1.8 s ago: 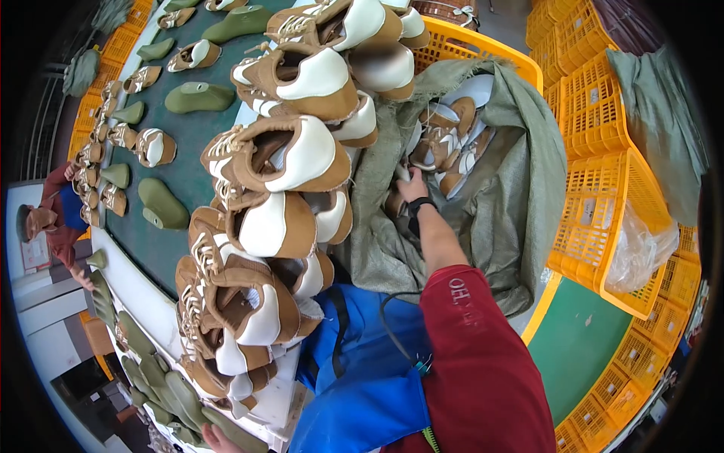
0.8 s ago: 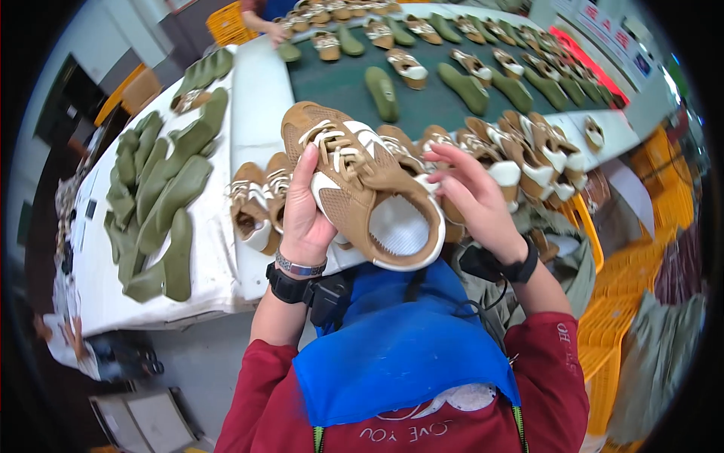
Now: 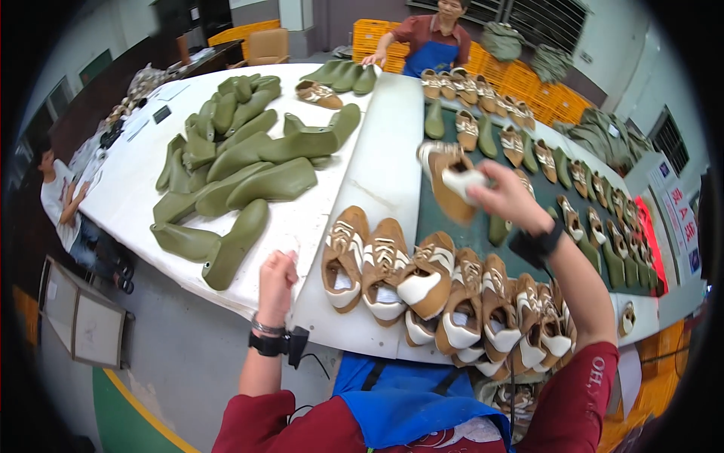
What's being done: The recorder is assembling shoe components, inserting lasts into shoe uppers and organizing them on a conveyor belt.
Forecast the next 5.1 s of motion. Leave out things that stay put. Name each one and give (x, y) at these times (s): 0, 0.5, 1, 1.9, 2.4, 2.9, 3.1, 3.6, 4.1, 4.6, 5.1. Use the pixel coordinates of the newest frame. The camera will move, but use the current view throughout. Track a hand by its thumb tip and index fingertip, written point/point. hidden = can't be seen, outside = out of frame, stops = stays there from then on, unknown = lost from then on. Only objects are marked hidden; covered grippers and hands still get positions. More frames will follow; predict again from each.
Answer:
brown and white shoe upper: (450, 179) (389, 113) (389, 113) hidden hidden hidden hidden hidden hidden hidden hidden
brown and white shoe upper: hidden hidden (510, 397) (510, 398) (509, 395) (520, 407) (526, 405) (571, 328) (525, 247) (504, 226) (486, 223)
brown and white shoe upper: (565, 413) (565, 413) (565, 413) (565, 413) (511, 410) (572, 402) (596, 365) (607, 314) (575, 285) (538, 266) (536, 271)
left hand: (292, 252)/(287, 268) (390, 345)/(385, 340) (453, 411)/(453, 402) (485, 418)/(495, 408) (481, 418)/(495, 403) (487, 437)/(505, 428) (488, 443)/(506, 433) (534, 405)/(556, 391) (516, 342)/(553, 325) (502, 336)/(541, 318) (477, 340)/(495, 330)
right hand: (474, 198)/(475, 181) (621, 275)/(616, 256) (498, 399)/(496, 399) (508, 411)/(499, 408) (491, 410)/(486, 411) (555, 418)/(558, 404) (600, 387)/(605, 370) (621, 347)/(619, 330) (595, 322)/(587, 306) (558, 308)/(546, 289) (537, 312)/(540, 280)

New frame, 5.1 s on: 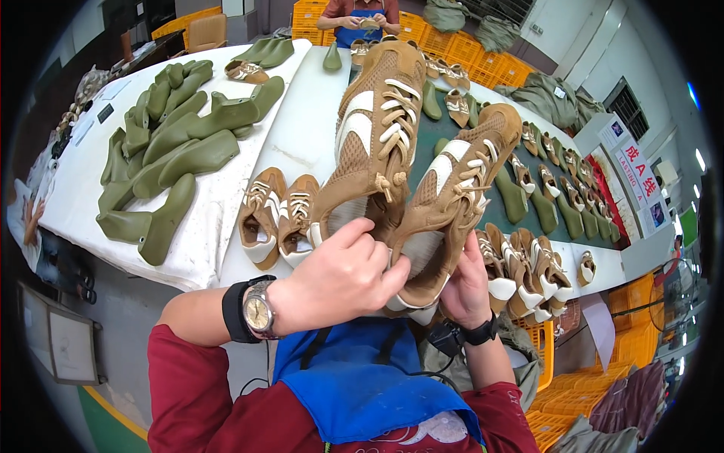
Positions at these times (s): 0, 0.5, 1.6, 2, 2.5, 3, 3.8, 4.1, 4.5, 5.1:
brown and white shoe upper: (371, 149) (302, 93) hidden hidden hidden hidden hidden hidden hidden hidden
brown and white shoe upper: (452, 206) (351, 106) (470, 187) (470, 187) hidden hidden hidden hidden hidden hidden
brown and white shoe upper: hidden hidden (474, 344) (496, 366) (457, 358) (405, 336) (412, 349) (422, 350) (423, 340) (422, 339)
brown and white shoe upper: hidden hidden (470, 350) (470, 350) (470, 350) (417, 349) (477, 359) (473, 365) (441, 374) (455, 361)
brown and white shoe upper: hidden hidden hidden (504, 352) (504, 352) (504, 352) (504, 352) (504, 352) (504, 352) (469, 368)
left hand: (377, 273)/(395, 260) (312, 118)/(321, 111) (247, 154)/(251, 140) (431, 352)/(429, 344) (458, 382)/(475, 364) (433, 324)/(433, 334) (435, 352)/(434, 355) (438, 374)/(446, 362) (434, 395)/(461, 382) (441, 399)/(446, 380)
right hand: (455, 245)/(456, 213) (552, 287)/(556, 277) (483, 351)/(492, 348) (529, 368)/(523, 370) (511, 358)/(503, 359) (412, 371)/(429, 362) (491, 365)/(486, 363) (498, 365)/(490, 362) (459, 342)/(442, 355) (451, 349)/(453, 346)

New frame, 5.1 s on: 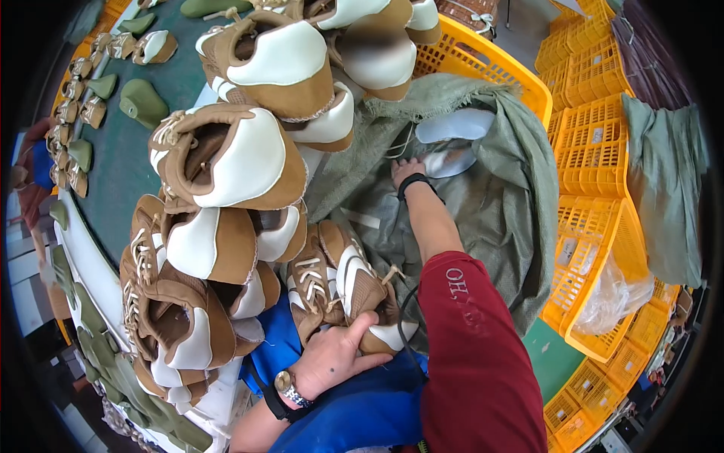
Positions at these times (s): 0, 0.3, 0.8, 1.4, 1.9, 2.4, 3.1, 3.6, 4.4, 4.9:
brown and white shoe upper: (310, 289) (307, 285) (355, 343) (167, 380) (120, 364) (76, 249) stops
brown and white shoe upper: (362, 283) (363, 287) (376, 316) hidden (88, 375) (72, 299) (75, 287) stops
brown and white shoe upper: (441, 164) (438, 180) (445, 181) hidden (75, 304) (97, 320) (59, 293) (62, 278) stops
brown and white shoe upper: (455, 126) (455, 126) (455, 126) (455, 126) (455, 126) (455, 126) (455, 126) (455, 126) (460, 107) (440, 184)
left hand: (389, 357)/(375, 322) (385, 355)/(374, 318) (378, 387)/(354, 355) unknown
right hand: (398, 171)/(398, 163) (420, 207)/(421, 206) (451, 197)/(457, 188) outside (61, 340)/(57, 311) (93, 328)/(87, 301) (42, 301)/(37, 281) (493, 73)/(472, 78) (438, 92)/(454, 96) (434, 157)/(430, 159)

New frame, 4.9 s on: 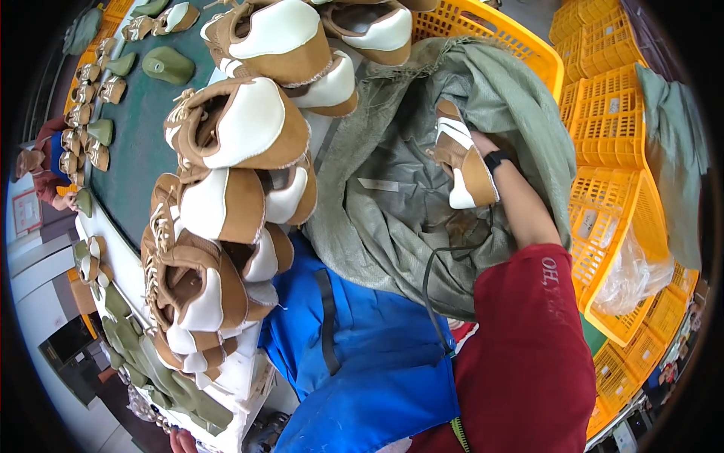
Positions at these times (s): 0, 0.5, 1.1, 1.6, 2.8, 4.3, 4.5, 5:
brown and white shoe upper: (462, 155) (502, 229) (149, 346) (112, 353) (153, 68) stops
green plastic shoe last: hidden hidden hidden hidden hidden hidden (116, 325) (141, 159)
left hand: (179, 428)/(175, 419) (351, 414)/(338, 367) (143, 391)/(166, 383) (123, 405)/(122, 384) (147, 121)/(147, 118) (169, 343)/(149, 328) (98, 331)/(88, 327) (132, 183)/(133, 186)
right hand: (455, 128)/(451, 131) (530, 182)/(516, 168) (116, 398)/(101, 334) (76, 302)/(88, 286) (467, 106)/(452, 105) (401, 230)/(405, 227) (392, 235)/(395, 232) (399, 238)/(398, 237)

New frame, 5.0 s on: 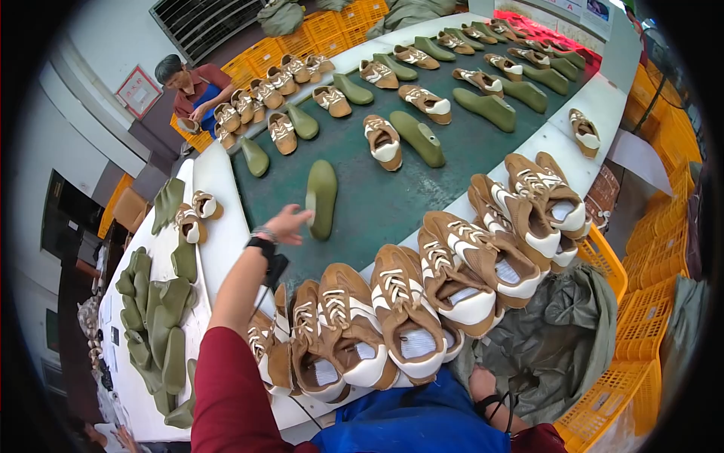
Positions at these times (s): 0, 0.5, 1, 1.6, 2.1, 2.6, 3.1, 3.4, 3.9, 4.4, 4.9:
green plastic shoe last: (321, 198) (328, 189) (361, 163) stops
grey-green woven sack: (543, 340) (543, 340) (539, 345) (605, 302) (561, 318) (559, 388) (540, 251) (273, 233) (161, 305) (133, 315) (129, 377)
left hand: (307, 210)/(293, 208) (341, 204)/(317, 179) (282, 211)/(289, 183) outside outside/(472, 423) (538, 412)/(559, 376) (308, 199)/(302, 110) (129, 321)/(114, 284) (193, 349)/(172, 324) (93, 356)/(77, 346) (81, 366)/(80, 364)
right hand: (473, 374)/(472, 373) (471, 379)/(470, 378) (465, 381)/(473, 373) (673, 351)/(680, 345) (599, 362)/(600, 356) outside (488, 440)/(549, 411) unknown

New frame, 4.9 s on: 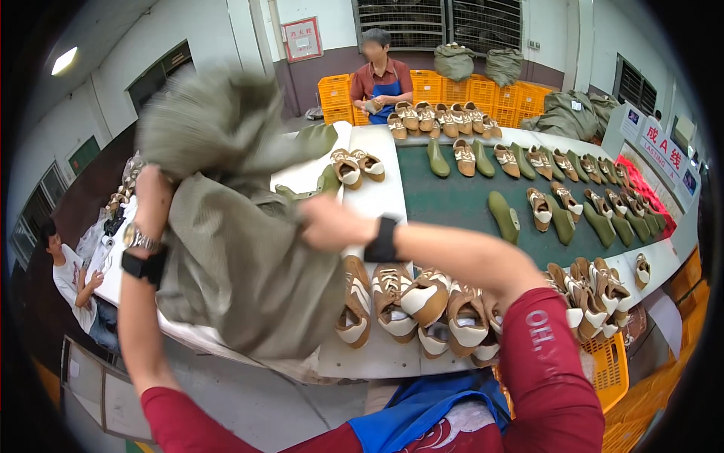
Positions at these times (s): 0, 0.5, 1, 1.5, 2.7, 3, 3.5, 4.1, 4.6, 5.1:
green plastic shoe last: (262, 306) (262, 306) (262, 306) hidden (260, 300) (268, 276) (438, 192) (467, 227) (473, 225) (473, 225)
grey-green woven sack: (243, 221) (311, 233) (356, 185) (320, 188) (450, 176) stops
left hand: (188, 162)/(185, 160) (268, 225)/(273, 192) (276, 222)/(273, 188) (304, 193)/(311, 171) (248, 315)/(240, 305) (254, 281)/(259, 281) (427, 183)/(420, 186) (473, 229)/(467, 215) (470, 230)/(482, 210) (345, 312)/(345, 283)
right hand: (319, 218)/(306, 210) (322, 163)/(316, 146) (336, 177)/(325, 160) (348, 197)/(333, 176) (581, 222)/(575, 212) (645, 313)/(646, 304) (500, 415)/(510, 405) (494, 419)/(498, 414) (495, 414)/(500, 410) (556, 339)/(549, 337)

